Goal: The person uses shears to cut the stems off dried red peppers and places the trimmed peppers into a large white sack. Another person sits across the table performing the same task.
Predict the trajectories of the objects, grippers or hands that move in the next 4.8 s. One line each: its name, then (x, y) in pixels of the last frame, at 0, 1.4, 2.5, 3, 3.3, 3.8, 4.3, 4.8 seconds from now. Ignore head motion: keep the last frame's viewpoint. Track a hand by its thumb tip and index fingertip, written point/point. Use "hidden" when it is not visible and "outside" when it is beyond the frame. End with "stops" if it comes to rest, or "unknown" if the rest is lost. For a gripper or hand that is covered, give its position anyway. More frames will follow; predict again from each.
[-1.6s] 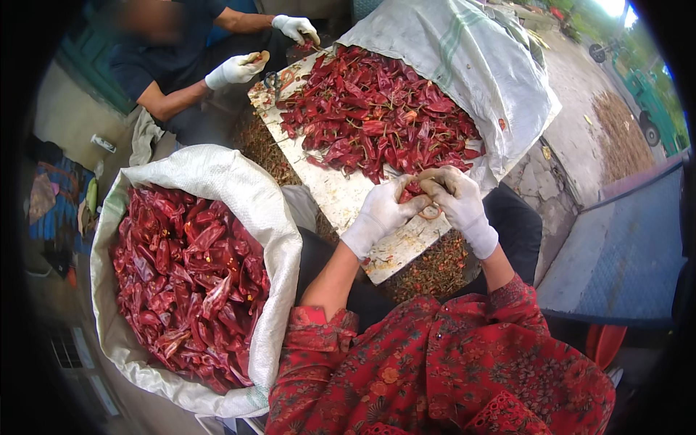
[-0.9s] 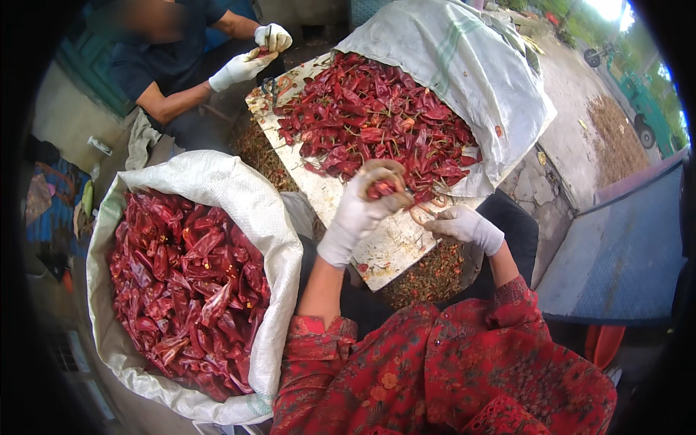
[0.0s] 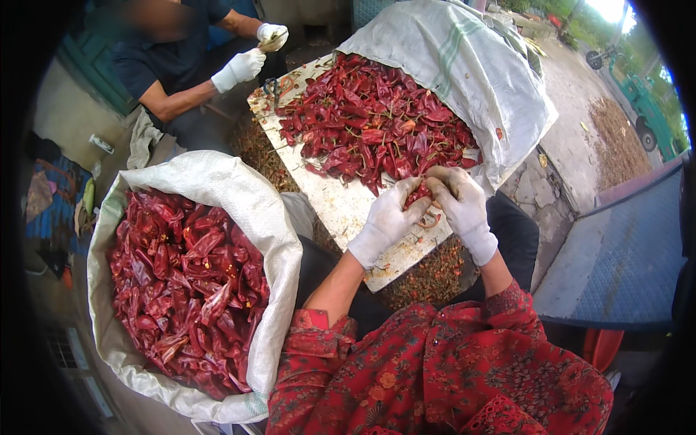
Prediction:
bunch of dried red peppers: (416, 195) (390, 188) (352, 185) (379, 180) (400, 178) (418, 191) (348, 183) (389, 191)
left hand: (425, 202)/(418, 180) (405, 178)/(392, 164) (359, 171)/(352, 163) (391, 183)/(388, 168) (411, 181)/(400, 158) (422, 199)/(419, 184) (339, 164)/(334, 147) (406, 190)/(390, 176)
right hand: (434, 184)/(434, 179) (410, 192)/(413, 182) (437, 196)/(439, 180) (423, 149)/(423, 141) (414, 160)/(414, 152) (438, 168)/(429, 171) (441, 201)/(442, 188) (442, 178)/(444, 173)

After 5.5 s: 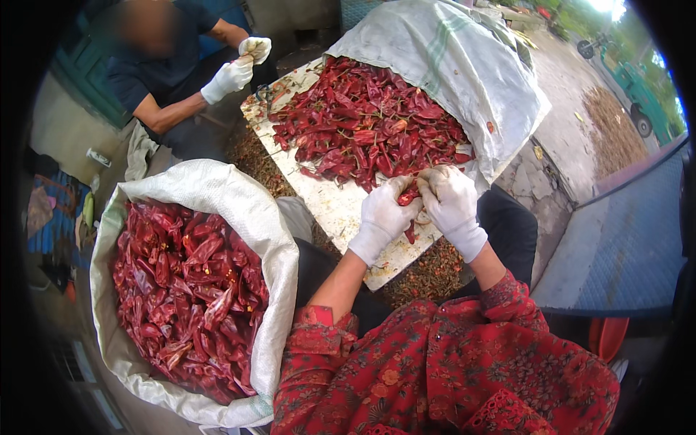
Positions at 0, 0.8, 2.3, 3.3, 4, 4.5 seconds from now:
orange-handled shears: (411, 207) (411, 207) (444, 217) (434, 209) (436, 208) (394, 230)
bunch of dried red peppers: (409, 197) (368, 190) (383, 195) (385, 197) (388, 200) hidden
left hand: (418, 202)/(406, 179) (379, 177)/(366, 159) (394, 194)/(379, 176) (399, 195)/(385, 182) (398, 195)/(385, 176) (164, 253)/(120, 250)
right hand: (424, 181)/(423, 174) (439, 216)/(440, 210) (435, 226)/(436, 195) (437, 221)/(437, 196) (435, 220)/(439, 195) (399, 227)/(394, 216)

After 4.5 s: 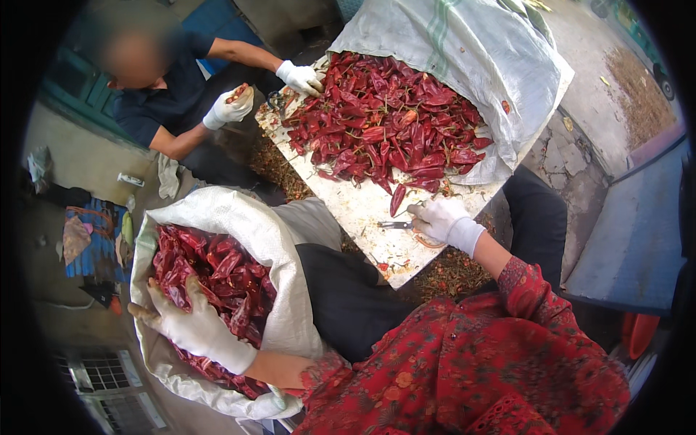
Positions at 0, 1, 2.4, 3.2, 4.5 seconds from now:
small handful of dried red peppers: hidden (383, 182) (365, 194) (423, 188) (422, 229)
left hand: (187, 274)/(149, 277) (384, 182)/(380, 174) (362, 180)/(363, 173) (425, 204)/(414, 176) (426, 235)/(431, 215)
right hand: (418, 222)/(413, 211) (413, 189)/(416, 176) (446, 196)/(454, 193) (432, 194)/(430, 174) (459, 202)/(457, 211)

